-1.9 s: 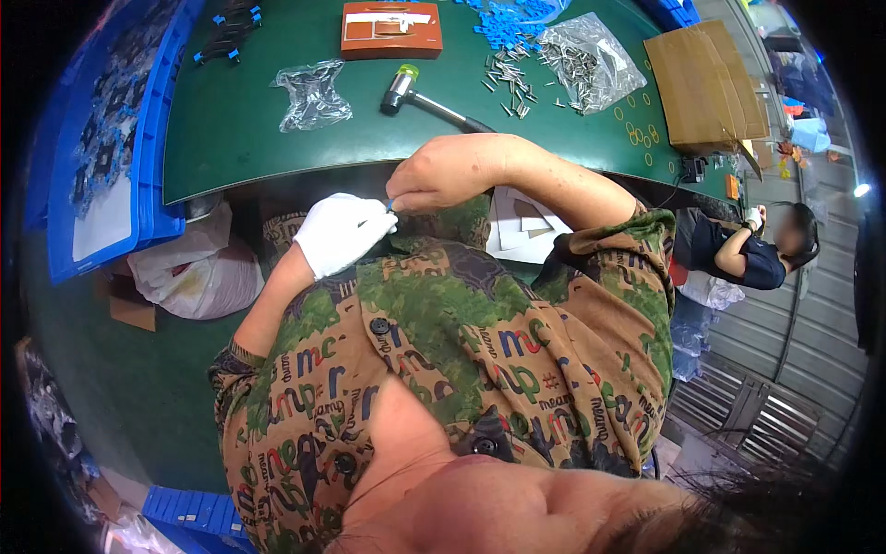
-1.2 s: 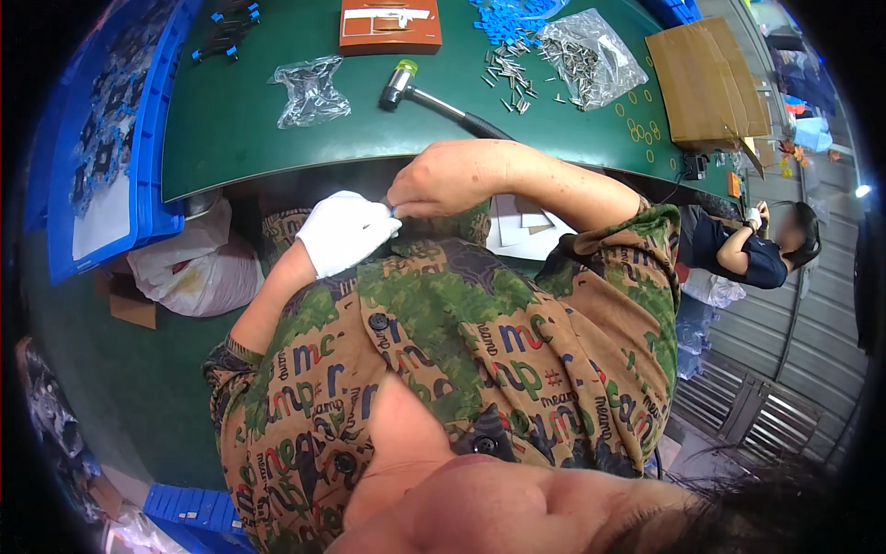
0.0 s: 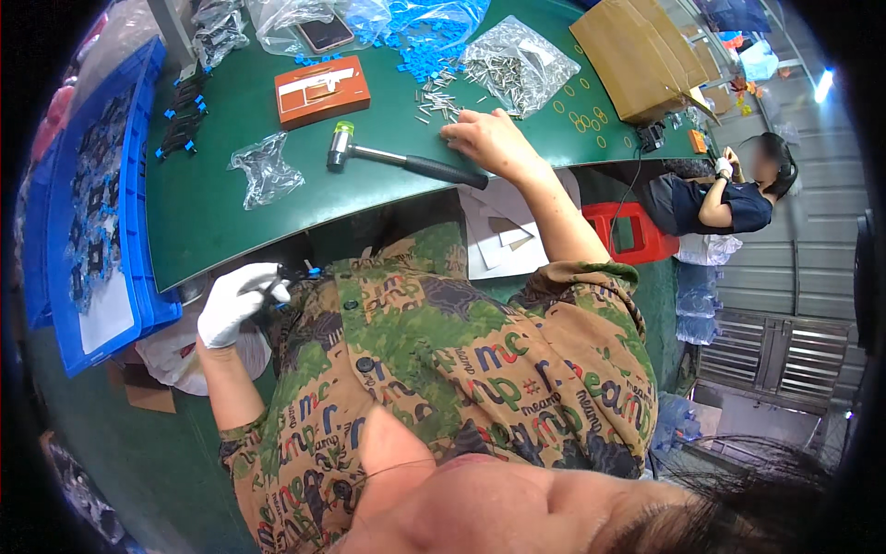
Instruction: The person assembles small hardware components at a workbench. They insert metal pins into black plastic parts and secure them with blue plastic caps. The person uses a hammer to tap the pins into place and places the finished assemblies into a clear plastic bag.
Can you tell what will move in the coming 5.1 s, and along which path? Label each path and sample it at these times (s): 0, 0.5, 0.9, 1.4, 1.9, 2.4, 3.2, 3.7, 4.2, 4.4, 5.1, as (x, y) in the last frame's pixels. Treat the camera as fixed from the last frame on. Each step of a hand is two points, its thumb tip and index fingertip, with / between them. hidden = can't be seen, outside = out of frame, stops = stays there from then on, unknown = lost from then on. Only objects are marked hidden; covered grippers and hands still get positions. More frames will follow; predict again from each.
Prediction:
black X-shaped bracket with blue caps: (287, 284) (247, 288) (328, 238) (363, 212) (366, 209) (374, 232) (343, 235) (350, 258) (339, 270) (344, 284) (346, 297)
small metal pin: hidden hidden hidden (373, 186) (361, 182) (356, 209) hidden hidden hidden hidden (330, 264)
left hand: (260, 301)/(278, 268) (230, 307)/(224, 253) (292, 249)/(297, 191) (353, 209)/(355, 184) (359, 209)/(354, 185) (348, 228)/(355, 230) (324, 259)/(268, 195) (334, 255)/(330, 250) (324, 267)/(328, 268) (329, 278)/(336, 278) (331, 276)/(339, 287)
right hand: (452, 146)/(448, 137) (457, 139)/(447, 132) (459, 133)/(446, 126) (379, 179)/(378, 182) (368, 178)/(365, 180) (368, 198)/(346, 185) (365, 213)/(336, 207) (348, 229)/(320, 223) (338, 243)/(315, 240) (341, 255)/(320, 252) (363, 221)/(349, 209)

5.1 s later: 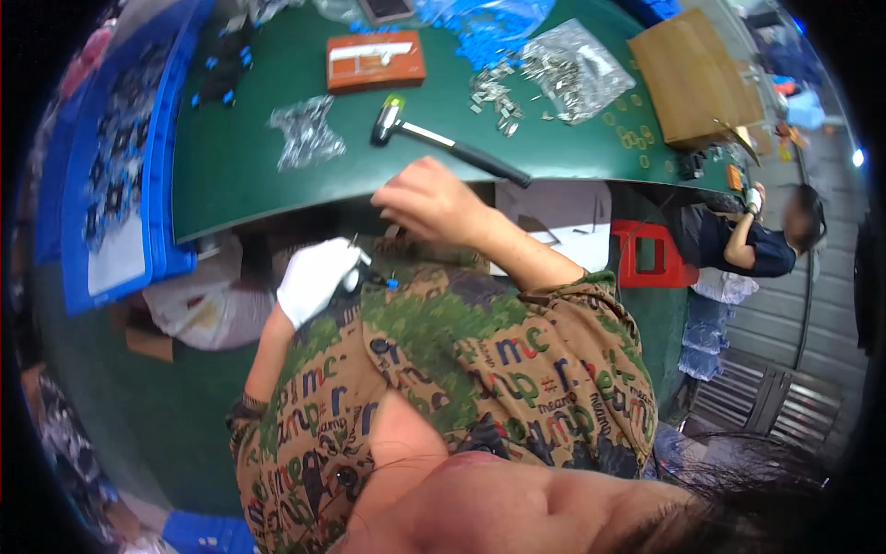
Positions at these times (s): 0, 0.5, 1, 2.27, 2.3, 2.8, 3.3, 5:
black X-shaped bracket with blue caps: (367, 276) (374, 271) (377, 271) (390, 270) stops
small blue plastic cap: hidden hidden hidden (379, 241) (379, 241) (382, 241) (388, 251) (393, 217)
left hand: (355, 252)/(361, 264) (369, 250)/(362, 267) (372, 250)/(368, 266) (381, 257)/(367, 270) (381, 257)/(367, 270) (381, 259)/(369, 268) (388, 268)/(375, 271) (387, 258)/(380, 268)
right hand: (397, 202)/(386, 188) (470, 51)/(469, 48) (456, 54)/(466, 52) (397, 238)/(401, 236) (396, 240)/(401, 238) (394, 243)/(406, 241) (398, 254)/(408, 254) (399, 221)/(408, 223)

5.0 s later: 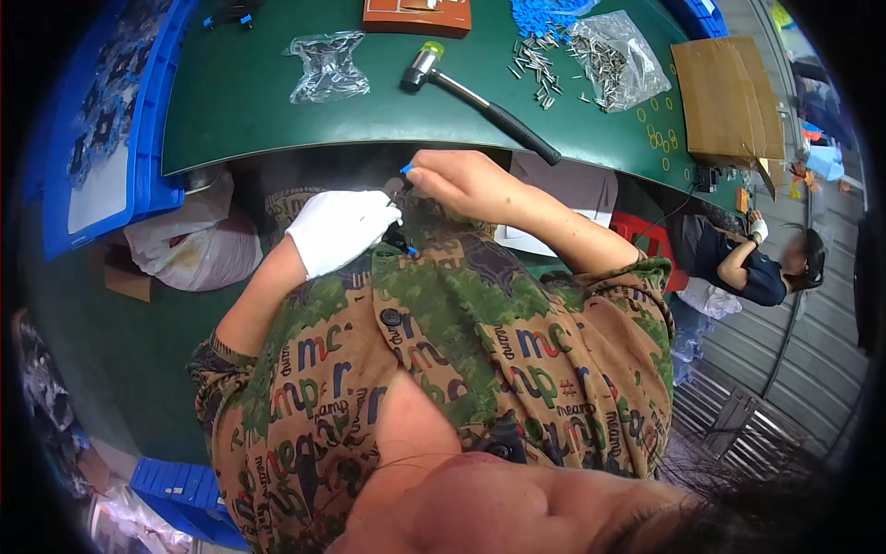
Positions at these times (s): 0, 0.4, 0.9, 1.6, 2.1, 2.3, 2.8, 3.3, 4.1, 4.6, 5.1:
black X-shaped bracket with blue caps: (396, 234) (395, 234) (394, 235) (291, 128) outside outside outside outside outside outside outside
hammer with yellow-green tip and black grip: (480, 102) (480, 102) (480, 102) (478, 100) (497, 84) (514, 44) outside (539, 62) outside outside (546, 59)
small blue plastic cap: (406, 170) (396, 197) (391, 203) hidden hidden hidden hidden hidden hidden hidden hidden
left hand: (393, 214)/(382, 224) (391, 219)/(375, 224) (389, 223)/(374, 230) (283, 121)/(296, 98) outside outside outside outside outside outside outside
right hand: (413, 177)/(421, 179) (405, 201)/(415, 204) (400, 211)/(414, 212) (461, 118)/(476, 103) (496, 99)/(505, 83) (496, 57)/(495, 48) (501, 5)/outside (526, 68)/(526, 49) (501, 4)/outside outside (523, 63)/(513, 50)

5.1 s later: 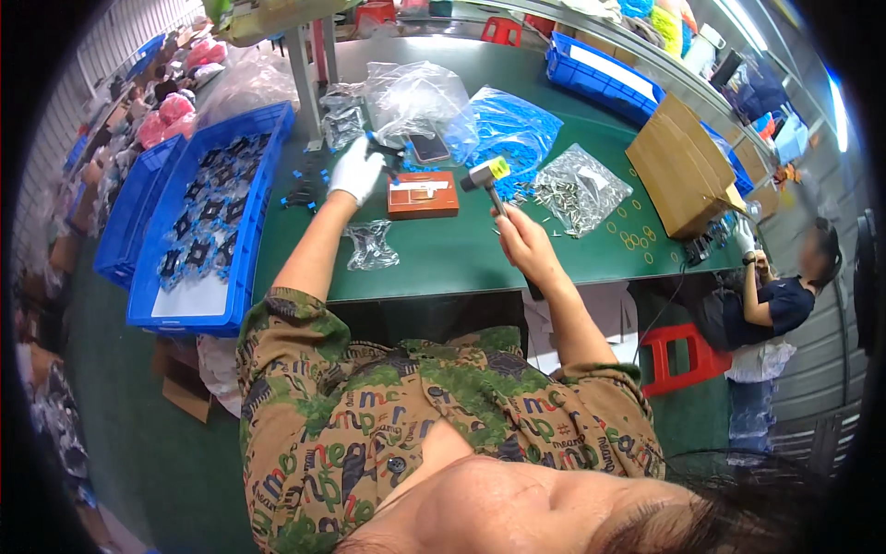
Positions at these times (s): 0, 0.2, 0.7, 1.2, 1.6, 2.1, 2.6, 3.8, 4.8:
black X-shaped bracket with blue caps: (383, 155) (338, 170) (348, 164) (341, 159) stops
hammer with yellow-green tip and black grip: (503, 212) (491, 248) (471, 281) (470, 260) stops
plain black X-shaped bracket: (371, 245) (371, 245) (371, 245) (371, 245) (371, 245) (387, 248) (385, 257) (365, 285) (328, 316)
small clear plastic bag: (371, 245) (371, 245) (371, 245) (371, 245) (358, 236) (383, 210) (393, 217) (452, 216) (454, 163)
left hand: (370, 155)/(361, 141) (341, 154)/(332, 143) (359, 169)/(357, 160) (345, 276)/(349, 266) (340, 305)/(332, 289) (368, 232)/(358, 204) (385, 250)/(369, 205) (358, 283)/(363, 286) (323, 312)/(316, 293)
right hand: (496, 219)/(489, 211) (491, 253)/(484, 243) (469, 284)/(465, 272) (377, 227)/(374, 214) (360, 211)/(358, 208) (384, 186)/(384, 183) (397, 184)/(396, 181) (485, 185)/(477, 181) (482, 146)/(472, 146)

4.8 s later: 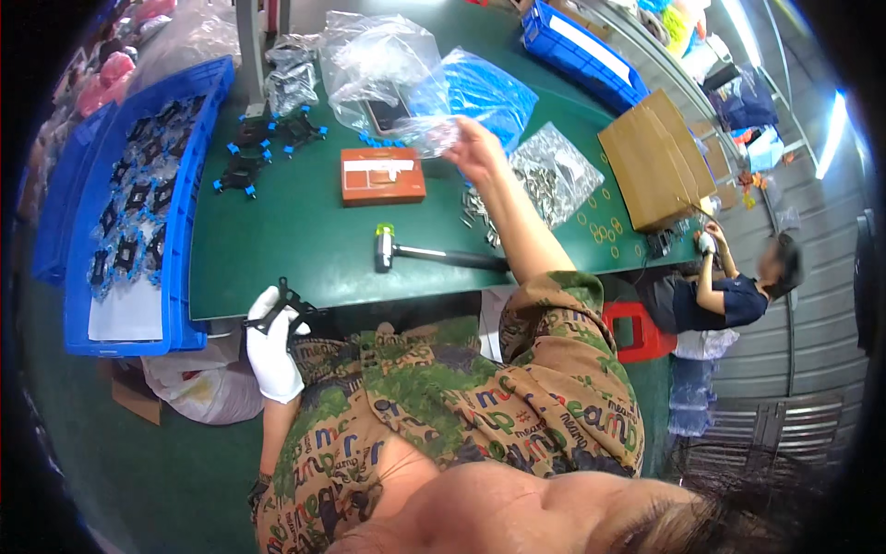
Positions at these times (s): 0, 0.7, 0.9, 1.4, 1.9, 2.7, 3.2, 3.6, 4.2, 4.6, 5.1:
plain black X-shaped bracket: (287, 310) (290, 322) (293, 308) (328, 259) (318, 236) (294, 222) (306, 227) (290, 241) (515, 355) (503, 357) (506, 354)
small clear plastic bag: (426, 136) (371, 70) hidden hidden hidden hidden hidden hidden hidden hidden hidden
left hand: (282, 312)/(273, 290) (296, 320)/(287, 301) (295, 311)/(287, 291) (323, 256)/(325, 228) (314, 234)/(313, 207) (296, 212)/(291, 183) (300, 225)/(295, 198) (290, 238)/(274, 208) (521, 336)/(515, 310) (504, 335)/(505, 317) (506, 334)/(512, 327)
right hand: (459, 119)/(448, 117) (387, 69)/(391, 60) (404, 93)/(407, 83) (475, 518)/(384, 486) (528, 552)/(486, 542) (576, 522)/(556, 496) (583, 408)/(568, 374) (563, 313)/(552, 296) (590, 239)/(586, 230) (581, 273)/(584, 267) (586, 297)/(591, 286)

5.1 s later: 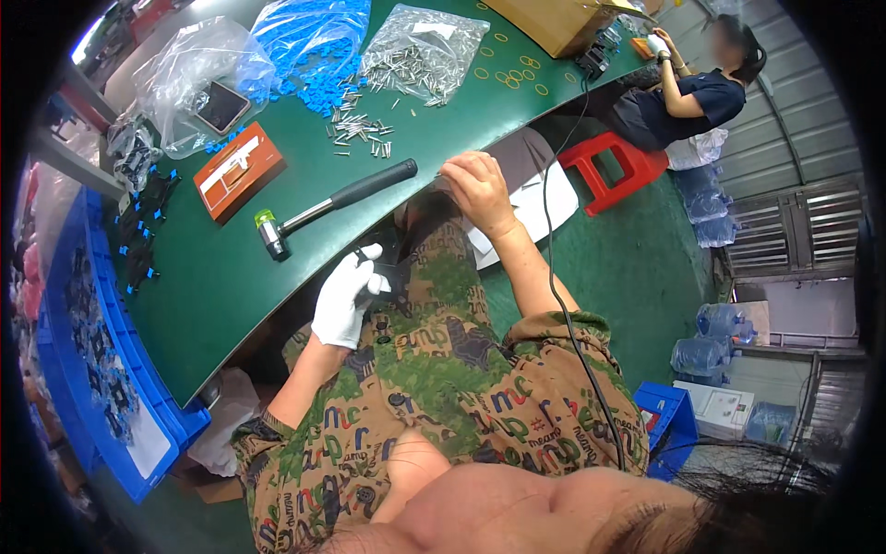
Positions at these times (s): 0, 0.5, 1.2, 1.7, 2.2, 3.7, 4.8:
plain black X-shaped bracket: (381, 281) (382, 279) (386, 297) stops
left hand: (364, 266)/(376, 251) (380, 273)/(378, 255) (381, 285)/(392, 276) (382, 283)/(392, 289) (381, 282)/(391, 291) (381, 283)/(387, 293) (380, 285)/(386, 297)
right hand: (447, 179)/(445, 166) (392, 269)/(391, 261) (388, 262)/(379, 248) (387, 271)/(382, 263) unknown

